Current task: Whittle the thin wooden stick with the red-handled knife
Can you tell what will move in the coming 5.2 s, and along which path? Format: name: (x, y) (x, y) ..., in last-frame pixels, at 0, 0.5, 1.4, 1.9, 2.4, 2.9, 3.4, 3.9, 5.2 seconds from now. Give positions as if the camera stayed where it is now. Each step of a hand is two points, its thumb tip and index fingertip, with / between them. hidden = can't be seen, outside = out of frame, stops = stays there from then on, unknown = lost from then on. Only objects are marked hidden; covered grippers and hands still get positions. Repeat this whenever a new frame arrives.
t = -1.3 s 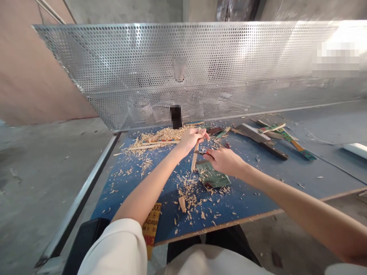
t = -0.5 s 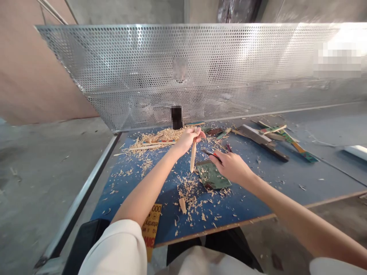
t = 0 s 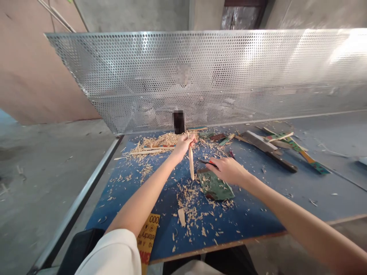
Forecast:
red-handled knife: (210, 163) (210, 164) (211, 165) (211, 164) (211, 165) (211, 164) (211, 168) (210, 169) (207, 172)
left hand: (196, 133)/(196, 142) (186, 136)/(188, 143) (184, 135)/(187, 144) (187, 136)/(189, 143) (184, 135)/(187, 143) (185, 135)/(187, 143) (188, 134)/(191, 143) (188, 135)/(190, 141) (188, 135)/(188, 141)
right hand: (208, 165)/(212, 166) (206, 166)/(210, 168) (207, 166)/(212, 169) (207, 166)/(213, 170) (207, 166)/(213, 170) (207, 167)/(211, 168) (207, 169)/(212, 172) (207, 171)/(212, 174) (208, 174)/(203, 174)

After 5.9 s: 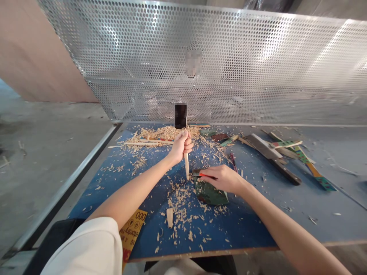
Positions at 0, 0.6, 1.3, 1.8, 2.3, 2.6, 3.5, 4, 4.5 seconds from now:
red-handled knife: (203, 175) (205, 176) (202, 176) (198, 176) (195, 176) stops
left hand: (189, 129)/(189, 137) (190, 135)/(189, 139) (190, 135)/(190, 137) (192, 133)/(193, 136) (192, 132)/(194, 135) (191, 132)/(192, 138) (197, 134)/(197, 143) (191, 132)/(192, 140) (197, 135)/(198, 143)
right hand: (203, 178)/(198, 177) (205, 178)/(202, 179) (203, 179)/(197, 176) (200, 180)/(194, 175) (196, 180)/(193, 173) stops

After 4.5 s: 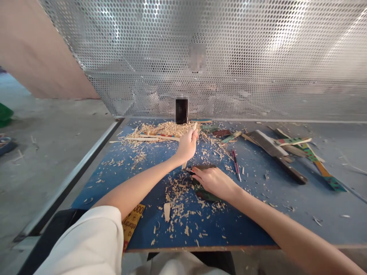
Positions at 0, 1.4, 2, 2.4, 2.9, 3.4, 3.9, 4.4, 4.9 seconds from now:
red-handled knife: (193, 172) (195, 170) (198, 169) (196, 171) (198, 168) (199, 168) (200, 169) (201, 168) (205, 155)
left hand: (196, 131)/(197, 139) (189, 128)/(190, 137) (191, 126)/(188, 138) (188, 125)/(186, 138) (188, 125)/(186, 138) (188, 126)/(186, 138) (189, 126)/(186, 139) (192, 133)/(195, 140) (200, 131)/(205, 131)
right hand: (195, 177)/(193, 169) (197, 174)/(194, 168) (200, 172)/(194, 167) (199, 174)/(191, 168) (196, 172)/(197, 169) (195, 170)/(203, 172) (195, 172)/(201, 172) (197, 170)/(202, 172) (209, 157)/(208, 160)

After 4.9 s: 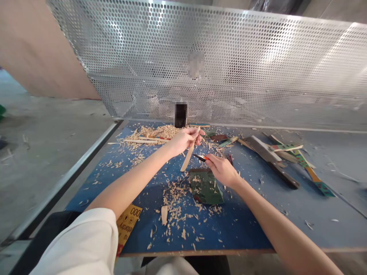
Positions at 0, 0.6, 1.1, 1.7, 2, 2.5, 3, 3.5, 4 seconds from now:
thin wooden stick: (191, 149) (191, 148) (194, 147) (191, 145) (204, 137) (213, 159) (200, 151) (203, 154) (208, 157)
red-handled knife: (203, 159) (207, 157) (205, 158) (210, 156) (233, 144) (237, 142) (212, 155) (213, 156) (233, 146)
left hand: (199, 136)/(204, 135) (202, 129)/(202, 132) (201, 131)/(200, 133) (191, 124)/(187, 124) (193, 124)/(188, 126) (217, 163)/(217, 162) (207, 157)/(204, 153) (209, 159)/(207, 158) (214, 159)/(213, 162)
right hand: (207, 161)/(206, 163) (205, 158)/(207, 162) (203, 160)/(205, 162) (208, 156)/(211, 160) (226, 143)/(226, 150) (231, 140)/(231, 147) (210, 153)/(211, 161) (215, 151)/(217, 161) (237, 145)/(235, 152)

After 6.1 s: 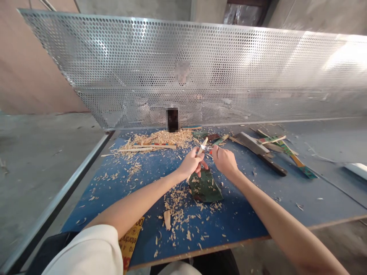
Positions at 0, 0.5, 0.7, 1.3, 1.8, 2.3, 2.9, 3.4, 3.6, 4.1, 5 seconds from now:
thin wooden stick: (197, 158) (197, 161) (197, 163) (198, 166) (202, 167) (196, 169) (195, 166) (195, 167) (206, 170) (195, 167) (194, 169)
red-handled knife: (210, 150) (211, 152) (211, 152) (216, 145) (223, 148) (214, 153) (215, 149) (214, 148) (232, 143) (217, 152) (213, 155)
left hand: (207, 153)/(205, 154) (206, 155)/(203, 157) (205, 155)/(202, 159) (209, 161)/(209, 164) (213, 157)/(210, 165) (207, 156)/(202, 162) (207, 155)/(201, 162) (205, 155)/(202, 163) (214, 163)/(213, 171) (207, 163)/(204, 162) (207, 155)/(204, 164)
right hand: (214, 148)/(213, 155) (213, 148)/(216, 158) (214, 148)/(216, 157) (222, 144)/(223, 152) (226, 146)/(225, 150) (217, 150)/(218, 157) (219, 146)/(221, 155) (219, 144)/(220, 153) (234, 142)/(233, 151) (219, 152)/(217, 154) (216, 151)/(215, 156)

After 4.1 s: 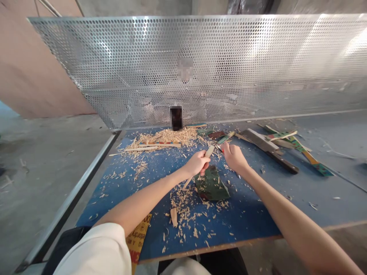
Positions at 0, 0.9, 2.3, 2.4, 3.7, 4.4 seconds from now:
thin wooden stick: (200, 165) (199, 167) (202, 165) (201, 165) (198, 163) (208, 166)
red-handled knife: (222, 150) (219, 153) (238, 141) (237, 142) (216, 154) (234, 140)
left hand: (212, 161)/(209, 160) (213, 153)/(209, 162) (217, 158)/(213, 165) (215, 157)/(210, 164) (211, 154)/(204, 163) (227, 161)/(219, 171)
right hand: (224, 149)/(222, 151) (221, 149)/(220, 154) (240, 139)/(237, 146) unknown

